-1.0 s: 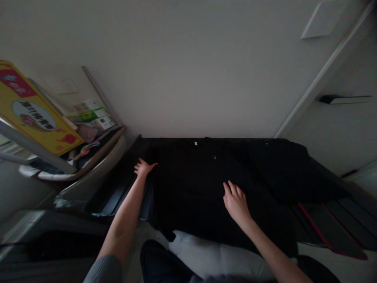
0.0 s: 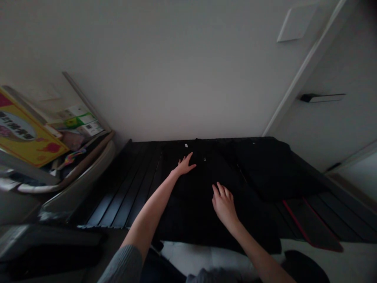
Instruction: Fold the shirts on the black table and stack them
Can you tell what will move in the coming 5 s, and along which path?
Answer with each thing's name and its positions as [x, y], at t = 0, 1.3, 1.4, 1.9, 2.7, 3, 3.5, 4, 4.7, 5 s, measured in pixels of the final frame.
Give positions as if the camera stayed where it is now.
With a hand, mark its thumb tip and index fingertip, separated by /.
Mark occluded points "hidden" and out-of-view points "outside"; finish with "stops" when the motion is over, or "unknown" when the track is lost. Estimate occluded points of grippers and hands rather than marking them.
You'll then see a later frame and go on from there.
black shirt: [206, 191] [204, 196] [204, 196] [208, 193] [210, 206] [215, 193] [216, 195] [213, 193] [217, 196] [212, 197]
left hand: [196, 166]/[193, 153] [156, 225]/[156, 222] [157, 224]/[157, 222] [185, 246]/[180, 234] [175, 257]/[180, 250] [193, 239]/[194, 235] [196, 174]/[193, 165] [190, 151]/[190, 149] [212, 163]/[207, 157] unknown
right hand: [217, 197]/[213, 186] [216, 197]/[214, 188] [216, 197]/[214, 188] [217, 197]/[215, 188] [186, 191]/[186, 187] [198, 198]/[198, 191] [231, 162]/[234, 159] [230, 153]/[229, 151] [207, 130]/[205, 125] [207, 148]/[203, 145]

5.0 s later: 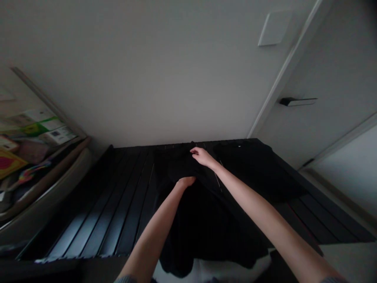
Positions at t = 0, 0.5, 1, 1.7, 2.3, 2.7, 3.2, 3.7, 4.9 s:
black shirt: [199, 208] [196, 208] [192, 208] [184, 208] [186, 219] [184, 221] [185, 243] [179, 224] [177, 173]
right hand: [192, 155]/[188, 152] [206, 191]/[206, 182] [222, 221]/[220, 213] outside/[190, 261] [234, 270]/[202, 259] [224, 252]/[203, 262] outside/[200, 282] [210, 226]/[203, 211] [186, 147]/[185, 140]

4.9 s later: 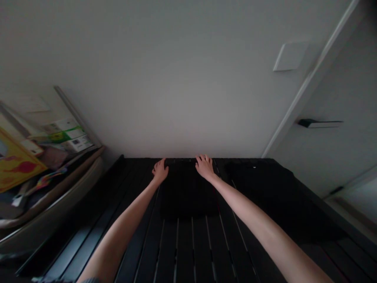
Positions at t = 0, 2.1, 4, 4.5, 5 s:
black shirt: [187, 190] [289, 214] [302, 208] [233, 220] hidden
stack of dark folded clothes: [277, 195] [277, 195] [290, 209] [228, 222] [77, 204]
left hand: [168, 166]/[168, 158] [245, 183]/[230, 160] [261, 189]/[245, 186] unknown

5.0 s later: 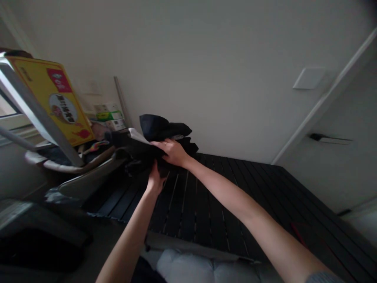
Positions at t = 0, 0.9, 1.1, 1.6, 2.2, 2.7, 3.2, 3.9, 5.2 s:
stack of dark folded clothes: [156, 148] [149, 173] stops
light gray polo shirt: hidden [142, 155] [141, 158] [147, 160] [187, 183] [200, 198] [209, 189] [231, 194] [221, 177]
right hand: [162, 157]/[151, 146] [180, 188]/[181, 181] [163, 186]/[166, 179] [152, 185]/[153, 182] [196, 170]/[194, 167] [207, 194]/[206, 184] [223, 162]/[221, 163] [249, 161]/[249, 163] [248, 170]/[251, 170]

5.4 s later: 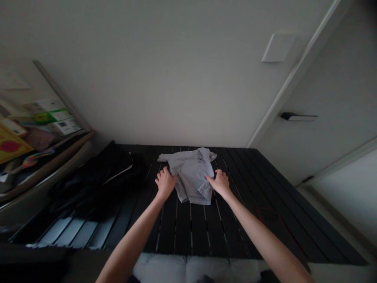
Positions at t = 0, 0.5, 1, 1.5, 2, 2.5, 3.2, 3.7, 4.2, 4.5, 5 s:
light gray polo shirt: [192, 175] [194, 189] [194, 208] [193, 206] [193, 204] [192, 201] [195, 203] [200, 201] [201, 201] [204, 204] [212, 203]
left hand: [175, 176]/[168, 168] [167, 202]/[171, 188] [167, 196]/[169, 191] [165, 177]/[163, 172] [163, 178]/[160, 172] [160, 176]/[157, 169] [162, 172]/[160, 162] [196, 162]/[191, 148] [183, 193]/[181, 186] [179, 219]/[175, 222] [212, 240]/[209, 232]
right hand: [208, 176]/[215, 173] [223, 201]/[219, 191] [225, 182]/[225, 182] [220, 171]/[219, 169] [236, 174]/[236, 175] [228, 176]/[229, 173] [225, 227]/[227, 230] [215, 225]/[216, 226] [209, 220]/[209, 222] [217, 207]/[218, 207] [226, 198]/[226, 197]

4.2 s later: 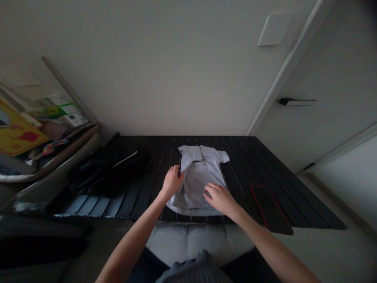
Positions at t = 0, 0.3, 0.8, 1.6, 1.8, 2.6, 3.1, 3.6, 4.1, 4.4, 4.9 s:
light gray polo shirt: [198, 179] [201, 181] [208, 181] [199, 183] [197, 183] [193, 182] [189, 181] [188, 189] [187, 178] [188, 166] [188, 168]
left hand: [182, 173]/[181, 168] [178, 194]/[175, 197] [207, 208]/[205, 203] [188, 209]/[191, 202] [187, 210]/[190, 203] [186, 211]/[189, 203] [183, 225]/[185, 205] [177, 229]/[185, 227] [177, 175]/[179, 172] [176, 151]/[177, 149] [175, 161]/[171, 160]
right hand: [205, 194]/[206, 196] [213, 184]/[213, 184] [222, 177]/[221, 177] [211, 149]/[210, 145] [191, 153]/[191, 144] [211, 195]/[212, 191] [196, 221]/[188, 207] [209, 224]/[197, 219] [201, 174]/[199, 173] [195, 150]/[195, 150] [196, 159]/[202, 159]

